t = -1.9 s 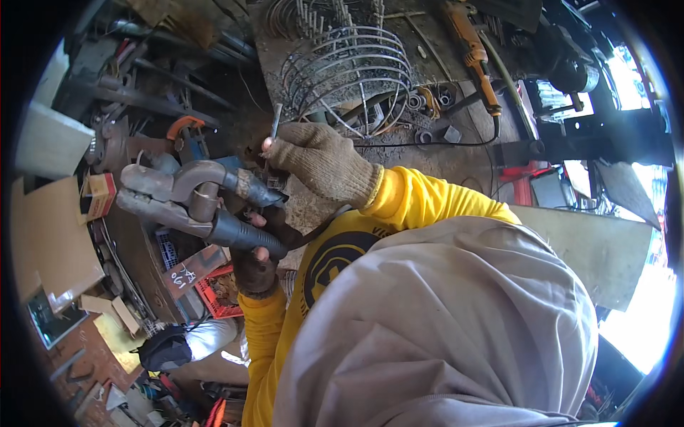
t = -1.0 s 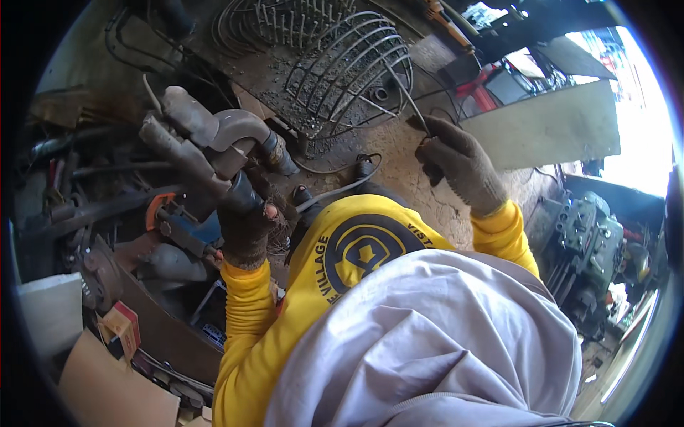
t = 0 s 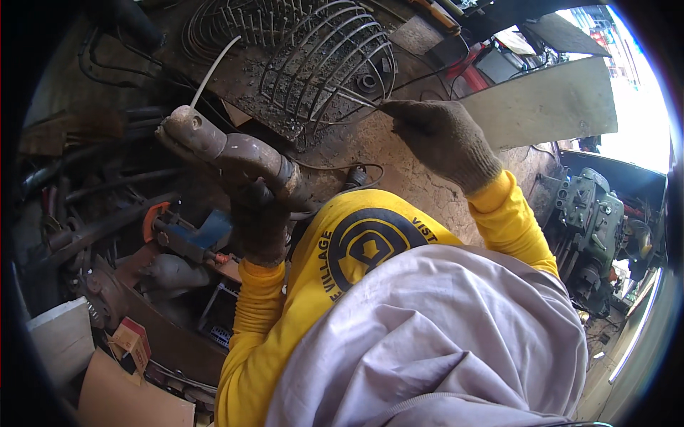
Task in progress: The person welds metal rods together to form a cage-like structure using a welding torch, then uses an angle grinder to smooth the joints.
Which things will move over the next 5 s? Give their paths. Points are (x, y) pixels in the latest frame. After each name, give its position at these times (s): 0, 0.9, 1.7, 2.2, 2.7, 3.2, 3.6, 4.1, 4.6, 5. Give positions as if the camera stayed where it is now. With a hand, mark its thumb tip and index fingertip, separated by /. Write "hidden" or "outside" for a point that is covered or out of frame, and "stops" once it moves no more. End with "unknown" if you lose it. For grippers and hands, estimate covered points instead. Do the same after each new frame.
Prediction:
welding electrode holder with electrode: (230, 155) (226, 172) (177, 205) (178, 179) (191, 172) (221, 165) (277, 127) (280, 121) (265, 129) (221, 181)
left hand: (285, 195)/(252, 170) (273, 206)/(264, 190) (190, 209)/(215, 196) (196, 187)/(204, 176) (208, 180)/(216, 180) (243, 190)/(249, 181) (289, 160)/(294, 148) (302, 156)/(298, 141) (291, 160)/(295, 152) (269, 198)/(262, 182)
right hand: (400, 123)/(387, 110) (400, 128)/(391, 109) (400, 136)/(395, 117) (405, 134)/(402, 119) (399, 128)/(398, 114) stops

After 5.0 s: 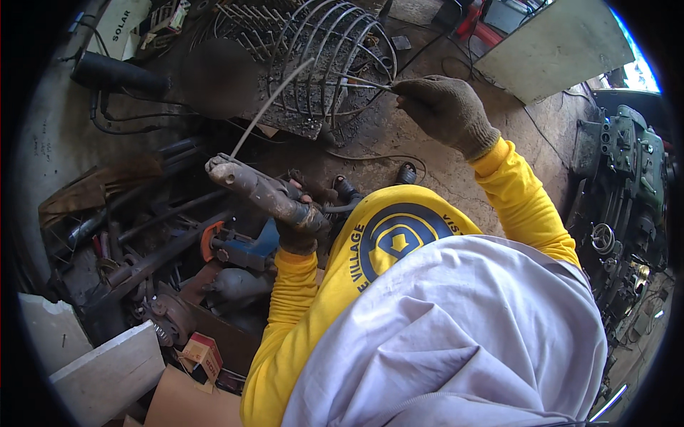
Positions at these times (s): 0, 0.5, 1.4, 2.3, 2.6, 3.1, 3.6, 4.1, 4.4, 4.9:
welding electrode holder with electrode: (262, 192) (271, 191) (271, 190) (275, 184) (276, 181) (281, 180) (282, 181) (276, 179) (280, 176) (283, 177)
short thin metal rod: (363, 81) (363, 81) (366, 81) (367, 80) (367, 78) (385, 85) (376, 82) (365, 78) stops
left hand: (310, 198)/(301, 184) (293, 203)/(291, 193) (302, 204)/(296, 197) (307, 199)/(301, 198) (308, 200)/(299, 195) (312, 196)/(308, 190) (303, 200)/(303, 198) (306, 191)/(300, 191) (311, 194)/(305, 188) (301, 197)/(302, 186)
right hand: (404, 102)/(397, 87) (407, 102)/(401, 86) (407, 102)/(401, 89) (407, 102)/(401, 87) (408, 101)/(402, 86) (415, 105)/(411, 95) (413, 96)/(408, 75) (408, 98)/(401, 84) (406, 99)/(400, 86) (410, 108)/(404, 92)

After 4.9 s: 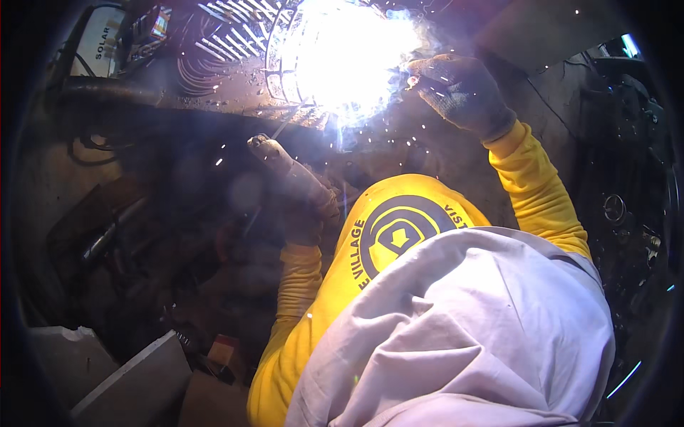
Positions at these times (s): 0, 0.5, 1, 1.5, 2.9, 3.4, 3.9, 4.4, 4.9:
welding electrode holder with electrode: (293, 171) (284, 179) (289, 172) (292, 168) (291, 169) (294, 166) (272, 186) (274, 192) (276, 194)
short thin metal rod: (372, 64) (373, 66) (373, 67) hidden (371, 67) (372, 67) (372, 67) (381, 80) (362, 95)
left hand: (313, 190)/(313, 178) (312, 188)/(307, 176) (322, 188)/(319, 183) (301, 192)/(307, 180) (321, 189)/(314, 177) (293, 187)/(305, 179) (303, 193)/(305, 184) (310, 198)/(307, 194) (308, 195)/(310, 194)
right hand: (420, 91)/(413, 74) (425, 88)/(415, 70) (417, 85)/(412, 71) (424, 86)/(415, 71) (416, 86)/(409, 72) (422, 86)/(414, 69) (417, 87)/(409, 75) (428, 101)/(422, 88) (413, 121)/(407, 109)

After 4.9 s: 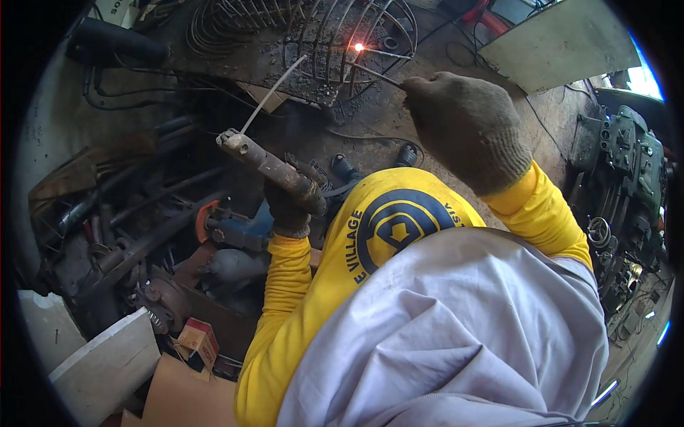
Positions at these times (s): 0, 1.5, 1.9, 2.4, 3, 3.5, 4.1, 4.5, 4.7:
welding electrode holder with electrode: (269, 167) (240, 196) (266, 209) outside hidden hidden hidden hidden hidden
short thin metal rod: (376, 74) outside hidden hidden hidden hidden hidden hidden hidden
left hand: (302, 172)/(304, 172) (278, 193)/(276, 180) (296, 199)/(298, 179) (513, 2)/outside (507, 33)/(492, 24) (406, 160)/(399, 156) (376, 166)/(372, 170) (390, 177)/(384, 178) (393, 177)/(385, 178)
right hand: (423, 104)/(417, 93) (457, 12)/(452, 3) outside (525, 38)/(500, 3) unknown

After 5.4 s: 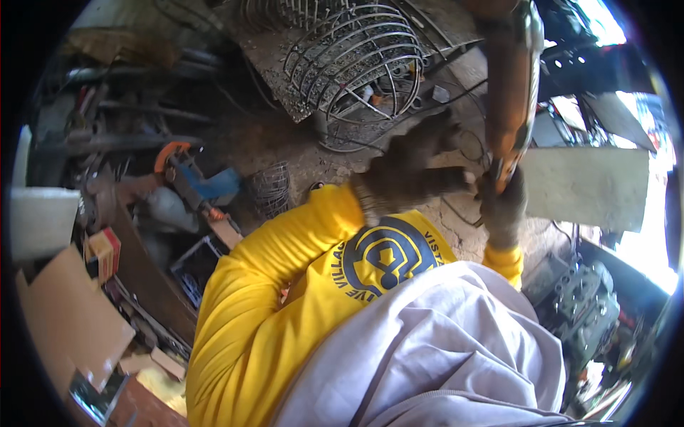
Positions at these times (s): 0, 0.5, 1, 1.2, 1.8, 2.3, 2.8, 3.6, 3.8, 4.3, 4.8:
orange angle grinder: (511, 80) (419, 187) (383, 190) (380, 189) (365, 177) (377, 181) (377, 182) (377, 182) (373, 178) stops
left hand: (466, 183)/(455, 133) (426, 262)/(439, 221) (403, 247)/(416, 216) (397, 244)/(413, 213) (394, 243)/(411, 211) (394, 245)/(410, 213) (392, 245)/(408, 211) (393, 246)/(408, 208) (390, 243)/(406, 205) (390, 241)/(408, 209) (387, 238)/(409, 206)
right hand: (487, 176)/(498, 163) (408, 291)/(419, 259) (394, 289)/(418, 258) (393, 288)/(417, 260) unknown

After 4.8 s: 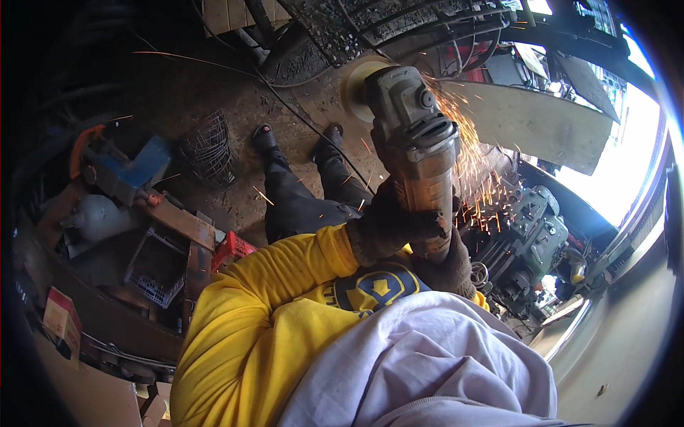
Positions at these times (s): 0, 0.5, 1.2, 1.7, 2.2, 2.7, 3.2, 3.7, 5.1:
orange angle grinder: (417, 152) (419, 158) (486, 145) (502, 101) (487, 77) (474, 58) (478, 52) stops
left hand: (438, 224)/(439, 175) (443, 229)/(444, 181) (499, 218)/(497, 173) (531, 156)/(518, 124) (519, 123)/(504, 105) (513, 94)/(493, 74) (523, 81)/(501, 63) stops
right hand: (409, 257)/(434, 220) (413, 256)/(433, 222) (453, 223)/(470, 192) (496, 174)/(501, 143) (504, 159)/(502, 128) (513, 126)/(506, 92) (517, 115)/(508, 81) stops

